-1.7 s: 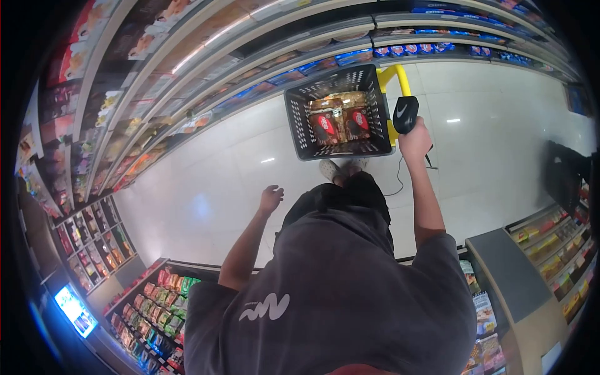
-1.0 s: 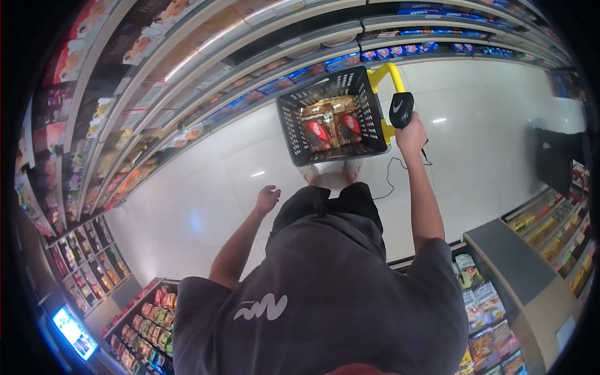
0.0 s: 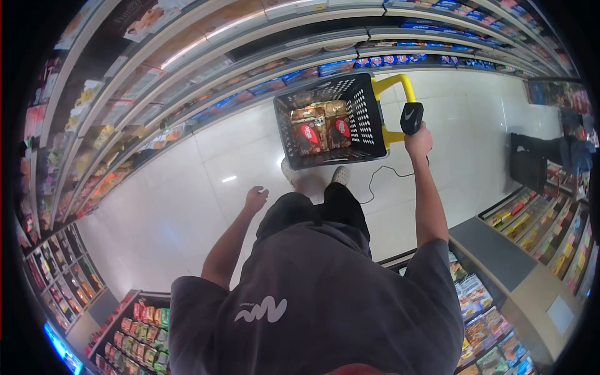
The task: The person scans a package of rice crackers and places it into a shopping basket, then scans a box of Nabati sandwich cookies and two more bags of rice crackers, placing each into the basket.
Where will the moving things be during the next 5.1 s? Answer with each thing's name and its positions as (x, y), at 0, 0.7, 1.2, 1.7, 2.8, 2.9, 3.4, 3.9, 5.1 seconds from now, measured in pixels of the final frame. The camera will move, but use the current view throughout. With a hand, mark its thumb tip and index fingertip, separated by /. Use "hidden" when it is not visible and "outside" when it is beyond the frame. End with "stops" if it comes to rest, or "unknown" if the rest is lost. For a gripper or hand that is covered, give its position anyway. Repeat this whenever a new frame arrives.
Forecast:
black corded barcode scanner: (412, 117) (424, 130) stops
brown Nabati sandwich cookie box: (308, 138) (308, 138) (307, 136) (308, 137) (315, 128) (315, 128) (317, 123) (321, 120) (328, 125)
left hand: (268, 190)/(263, 188) (315, 135)/(314, 132) (310, 134)/(304, 120) (310, 135)/(305, 120) (308, 125)/(306, 121) (305, 123)/(304, 121) (297, 118)/(301, 118) (297, 114)/(302, 114) (304, 116)/(309, 116)

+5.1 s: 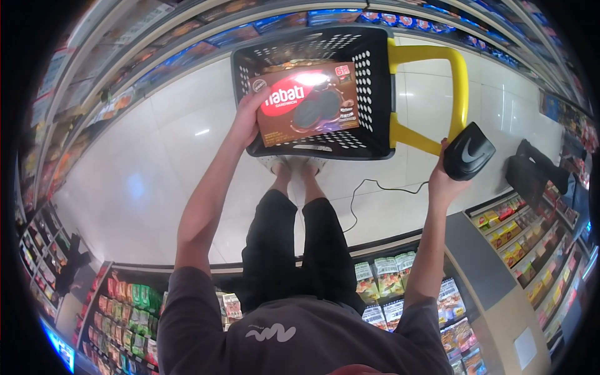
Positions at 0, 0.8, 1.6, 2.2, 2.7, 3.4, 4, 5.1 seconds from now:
brown Nabati sandwich cookie box: (307, 103) (309, 103) (309, 105) (306, 110) (291, 106) (290, 112) (294, 110) (287, 101)
left hand: (266, 88)/(277, 88) (275, 89)/(283, 87) (277, 90)/(284, 88) (272, 95)/(280, 92) (280, 102)/(277, 101) (291, 121)/(276, 112) (290, 124)/(277, 111) (282, 104)/(274, 97)

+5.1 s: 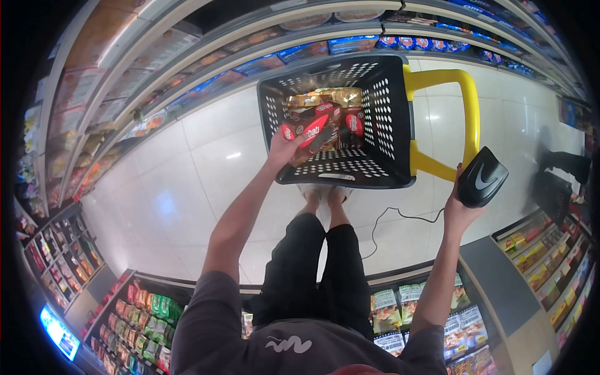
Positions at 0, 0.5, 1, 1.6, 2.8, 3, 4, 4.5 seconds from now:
black corded barcode scanner: (482, 178) (407, 169) (389, 42) outside outside (316, 3) (321, 5) (379, 98)
brown Nabati sandwich cookie box: (310, 131) (312, 124) (303, 39) outside (254, 2) (248, 4) (254, 4) outside
left hand: (306, 135)/(298, 127) (271, 117)/(284, 114) (259, 35)/(268, 38) outside unknown
right hand: (461, 171)/(468, 165) (384, 175)/(390, 166) (365, 51)/(366, 51) outside unknown

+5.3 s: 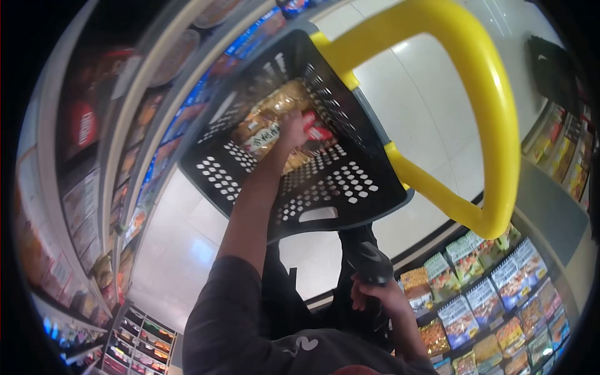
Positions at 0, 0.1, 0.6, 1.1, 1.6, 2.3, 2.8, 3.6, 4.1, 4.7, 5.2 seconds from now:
black corded barcode scanner: (369, 262) (367, 262) (290, 119) outside hidden outside outside outside outside hidden hidden
brown Nabati sandwich cookie box: (94, 101) (94, 101) (94, 101) (94, 101) (94, 101) (94, 101) (89, 111) (90, 108) (85, 111) (82, 118) (82, 118)
brown Nabati sandwich cookie box: (317, 134) (313, 130) (128, 167) outside outside (128, 4) stops
left hand: (309, 132)/(300, 111) (308, 139)/(300, 121) (166, 195)/(131, 174) (122, 56)/(92, 34) (145, 1)/(142, 13) (118, 62)/(100, 70) (88, 127)/(79, 127) (88, 136)/(84, 132) (86, 136)/(82, 134) (175, 221)/(150, 211) (242, 276)/(234, 262)
right hand: (361, 288)/(355, 279) (357, 289)/(354, 278) (255, 176)/(259, 123) outside unknown

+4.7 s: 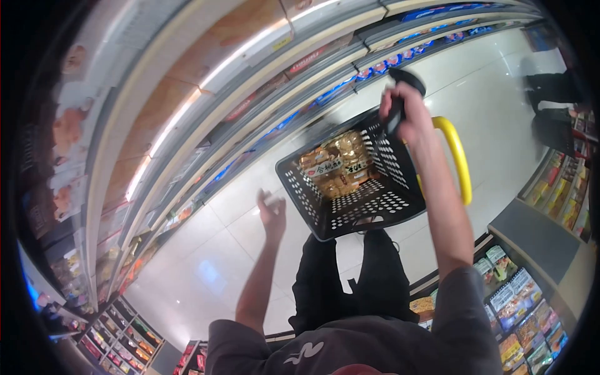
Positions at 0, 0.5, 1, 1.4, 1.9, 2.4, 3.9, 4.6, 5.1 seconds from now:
black shopping basket with yellow handle: (350, 175) (350, 175) (348, 174) (346, 174) (320, 178) (275, 202) (205, 264) (181, 285) (172, 291)
black corded barcode scanner: (405, 86) (526, 282) (472, 191) (443, 145) (388, 155) (273, 199) (169, 293) (154, 315) (147, 321)
left hand: (283, 200)/(261, 190) (317, 252)/(309, 243) (333, 296)/(322, 290) (326, 317)/(318, 312) (320, 324)/(316, 321) (303, 331)/(303, 328) (224, 352)/(227, 349) (193, 350)/(196, 348) (177, 342)/(179, 339)
right hand: (393, 87)/(392, 92) (505, 292)/(504, 288) (464, 207)/(469, 194) (447, 166)/(446, 155) (399, 178)/(395, 167) (289, 213)/(287, 203) (180, 301)/(179, 297) (161, 322)/(160, 317) (154, 328)/(153, 323)

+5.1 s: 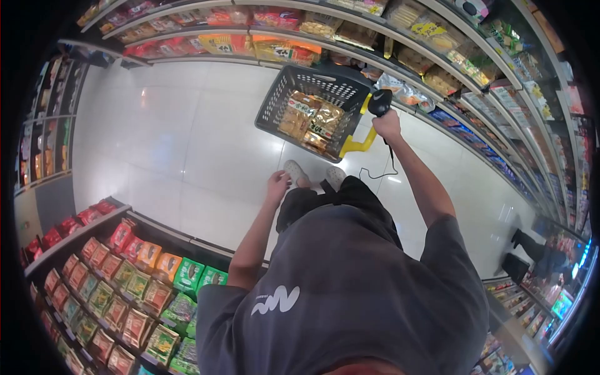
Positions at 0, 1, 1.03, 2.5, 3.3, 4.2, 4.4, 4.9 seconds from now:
black shopping basket with yellow handle: (312, 112) (348, 116) (351, 117) (375, 113) (373, 103) (373, 99) (376, 100) (385, 114)
black corded barcode scanner: (380, 102) (422, 114) (425, 116) (438, 127) (445, 142) (440, 135) (439, 132) (414, 135)
gold cracker bag with white label: (298, 112) (298, 112) (298, 112) (298, 112) (338, 118) (336, 113) (340, 111) (380, 96)
left hand: (287, 174)/(284, 173) (293, 157)/(288, 153) (295, 156)/(289, 152) (316, 136)/(309, 130) (335, 112)/(338, 105) (336, 120)/(337, 119) (341, 123)/(343, 122) (375, 86)/(371, 84)
right hand: (378, 121)/(381, 116) (421, 129)/(423, 122) (424, 130)/(426, 123) (439, 141)/(443, 134) (434, 148)/(446, 146) (436, 143)/(440, 139) (437, 142)/(440, 134) (400, 132)/(406, 128)

